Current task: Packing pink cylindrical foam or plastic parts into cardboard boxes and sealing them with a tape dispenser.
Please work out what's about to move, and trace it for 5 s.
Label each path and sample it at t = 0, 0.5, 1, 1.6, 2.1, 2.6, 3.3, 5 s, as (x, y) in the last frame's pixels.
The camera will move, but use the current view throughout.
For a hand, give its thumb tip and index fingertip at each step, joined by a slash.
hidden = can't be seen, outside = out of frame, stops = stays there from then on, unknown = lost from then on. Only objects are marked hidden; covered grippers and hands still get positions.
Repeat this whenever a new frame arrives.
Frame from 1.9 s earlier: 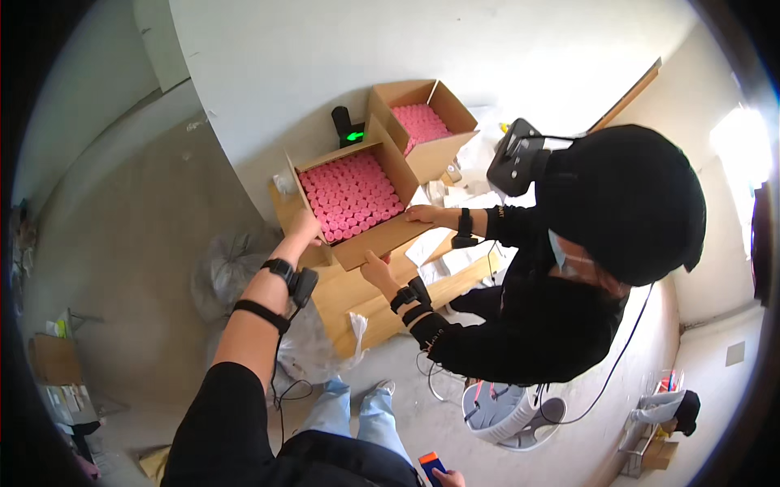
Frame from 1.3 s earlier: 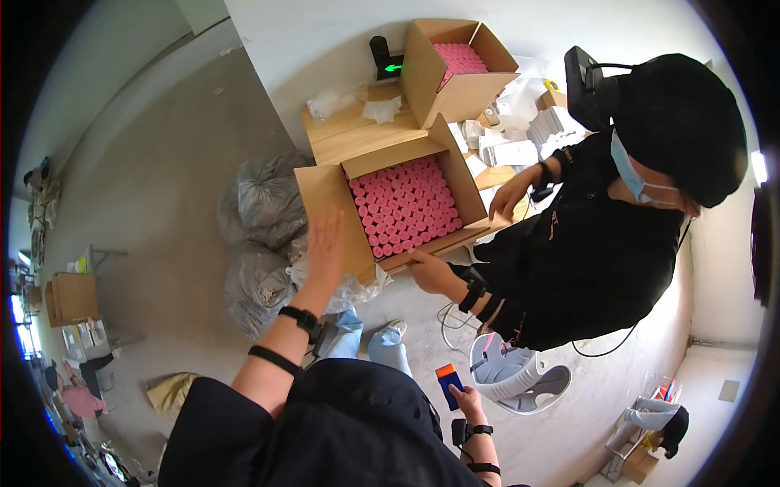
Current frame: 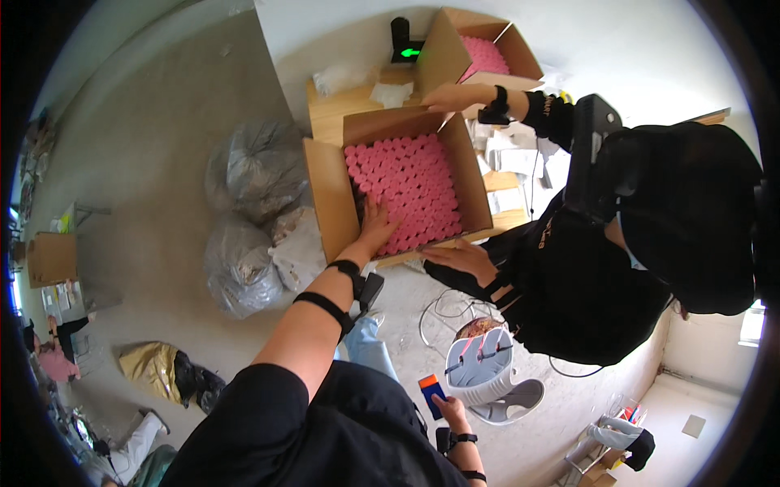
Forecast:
cardboard box of pink cylinders: (400, 189) (400, 189) (400, 189) (400, 189) (407, 182) (399, 175) (394, 179) (362, 165)
blue and orange tape dispenser: (433, 396) (434, 394) (425, 390) (438, 289) (434, 241) hidden hidden (424, 187)
left hand: (402, 221)/(384, 197) (404, 220)/(387, 198) (317, 227)/(315, 209) (307, 252)/(311, 243) (358, 198)/(345, 184) (375, 189)/(353, 171) (371, 191)/(342, 176) (364, 205)/(372, 185)
right hand: (432, 398)/(441, 404) (431, 393)/(440, 399) (422, 390)/(433, 398) (442, 291)/(438, 302) (408, 217)/(397, 193) (425, 229)/(426, 205) (389, 132)/(385, 125) (374, 223)/(354, 212)

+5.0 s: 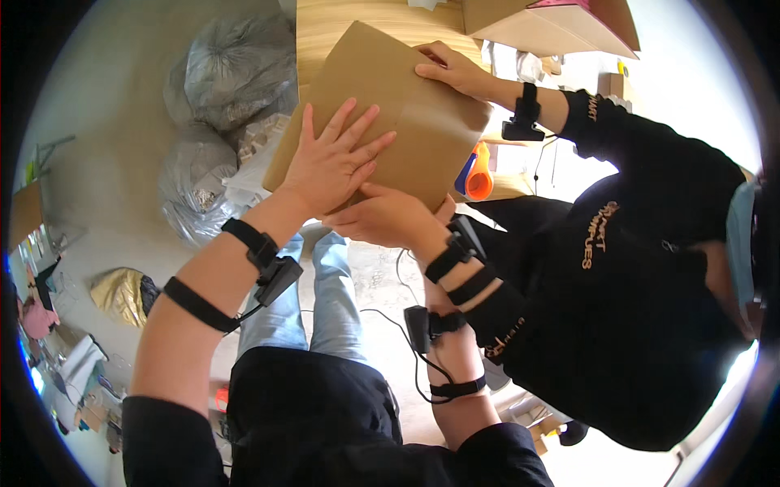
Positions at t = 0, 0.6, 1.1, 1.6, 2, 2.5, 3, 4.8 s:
cardboard box of pink cylinders: (380, 124) (370, 131) (363, 136) (381, 120) (389, 119) (389, 124) (389, 118) (380, 118)
blue and orange tape dispenser: (475, 173) (482, 187) (458, 261) (375, 323) (365, 316) (367, 314) (399, 285) (474, 34)
right hand: (382, 212)/(352, 185) (442, 114)/(455, 113) (447, 276)/(453, 269) (364, 343)/(372, 332) (358, 335)/(363, 326) (360, 334)/(365, 325) (400, 334)/(408, 299) (484, 33)/(483, 54)

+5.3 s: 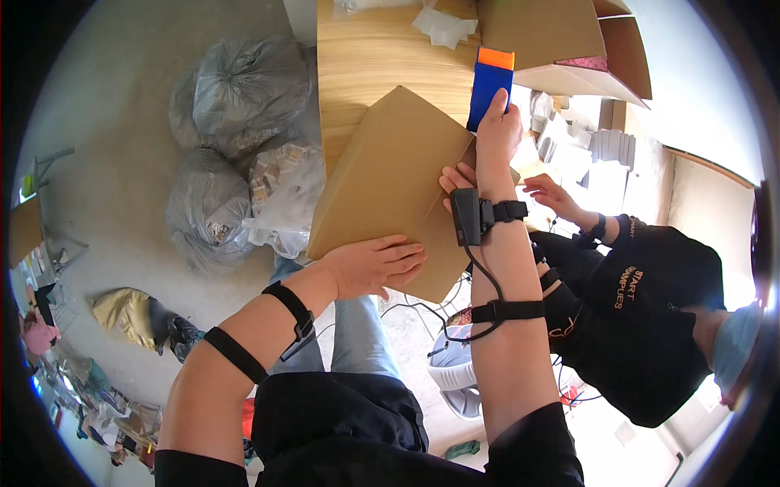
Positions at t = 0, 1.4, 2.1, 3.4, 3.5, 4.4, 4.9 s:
cardboard box of pink cylinders: (405, 192) (407, 222) stops
blue and orange tape dispenser: (490, 89) (439, 362) (448, 413) (395, 401) (400, 401) (464, 327) (461, 323)
left hand: (389, 293)/(419, 266) (405, 303)/(413, 286) (424, 429)/(428, 415) (317, 358)/(316, 347) (311, 352)/(310, 341) (308, 231)/(300, 225) (309, 230)/(300, 227)
right hand: (501, 90)/(497, 110) (470, 370)/(448, 361) (466, 436)/(473, 407) (403, 420)/(423, 401) (408, 420)/(428, 402) (472, 342)/(486, 332) (469, 338)/(485, 329)

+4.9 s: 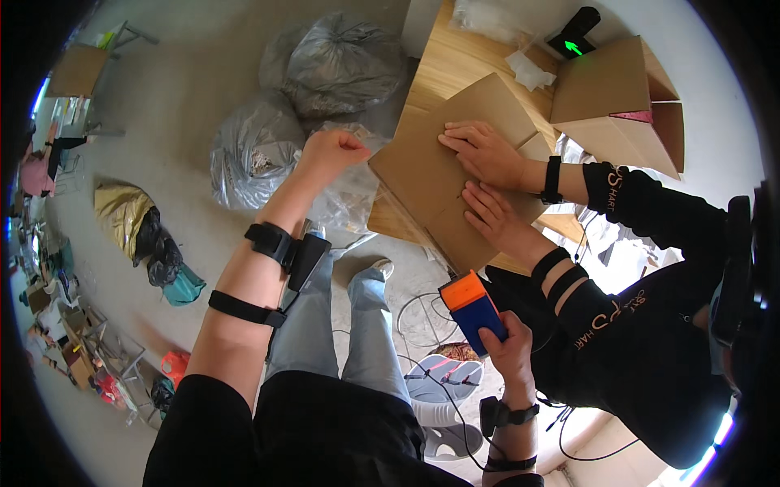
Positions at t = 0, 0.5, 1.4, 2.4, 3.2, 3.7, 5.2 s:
blue and orange tape dispenser: (473, 312) (475, 308) (476, 308) (495, 322) (487, 324) (491, 291) (503, 250)
left hand: (368, 154)/(359, 152) (366, 156)/(360, 159) (431, 213)/(436, 175) (440, 218)/(443, 173) (466, 274)/(466, 229) (475, 281)/(465, 233) (417, 171)/(398, 130)
right hand: (477, 330)/(495, 326) (485, 325)/(498, 320) (482, 323)/(497, 320) (494, 330)/(505, 326) (486, 323)/(500, 322) (488, 294)/(493, 303) (474, 268)/(502, 275)

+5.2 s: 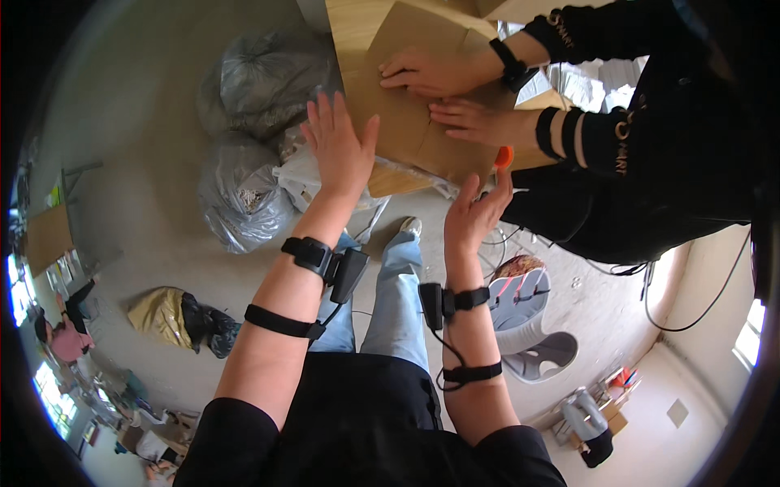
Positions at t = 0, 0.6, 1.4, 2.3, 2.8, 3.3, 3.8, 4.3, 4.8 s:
cardboard box of pink cylinders: (433, 95) (406, 145) (416, 111) (413, 89) (423, 91) (423, 83) (392, 82) (401, 83) (396, 75)
left hand: (374, 119)/(336, 95) (397, 160)/(387, 103) (369, 125)/(351, 89) (296, 146)/(304, 107) (333, 157)/(320, 147) (336, 134)/(308, 147) (310, 34)/(283, 36) (330, 66)/(310, 60) (336, 48)/(330, 28)
right hand: (475, 177)/(505, 170) (410, 166)/(458, 135) (396, 157)/(425, 126) (424, 195)/(433, 172) (403, 157)/(392, 152) (467, 43)/(454, 27) (475, 145)/(480, 144) (454, 47)/(441, 32) (441, 144)/(432, 98)

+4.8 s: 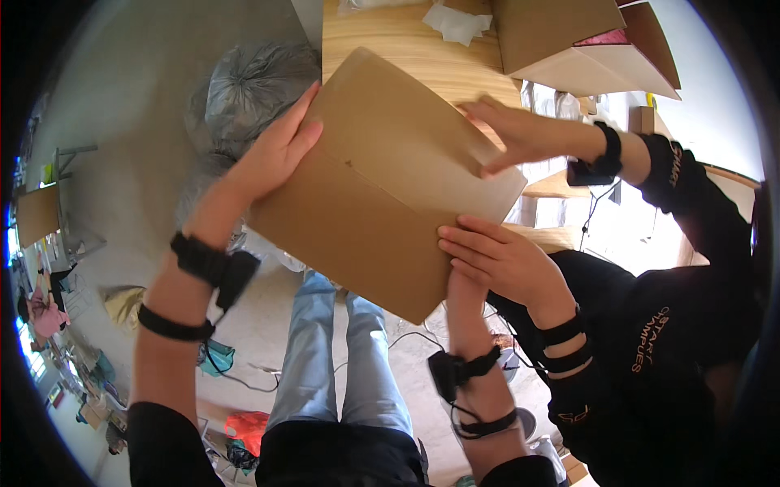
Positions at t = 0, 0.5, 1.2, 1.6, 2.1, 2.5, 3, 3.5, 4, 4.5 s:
cardboard box of pink cylinders: (388, 183) (398, 194) (425, 221) (421, 218) (421, 211) (433, 192) (417, 192) stops
blue and orange tape dispenser: hidden hidden hidden hidden hidden hidden (470, 371) (413, 391) (467, 345) (470, 319)
left hand: (319, 122)/(317, 84) (342, 173)/(280, 130) (379, 229)/(334, 174) (376, 213)/(340, 146) (408, 262)/(395, 213) (413, 262)/(403, 214) (407, 311)/(408, 287) (374, 364)/(373, 355) (289, 243)/(287, 241) (300, 233)/(297, 236)
right hand: (431, 265)/(430, 217) (414, 205)/(431, 175) (503, 186)/(439, 197) (497, 207)/(438, 200) (451, 269)/(443, 217) (473, 219)/(482, 194) (471, 396)/(470, 371) (427, 422)/(434, 394) (481, 370)/(499, 358) (484, 337)/(496, 325)

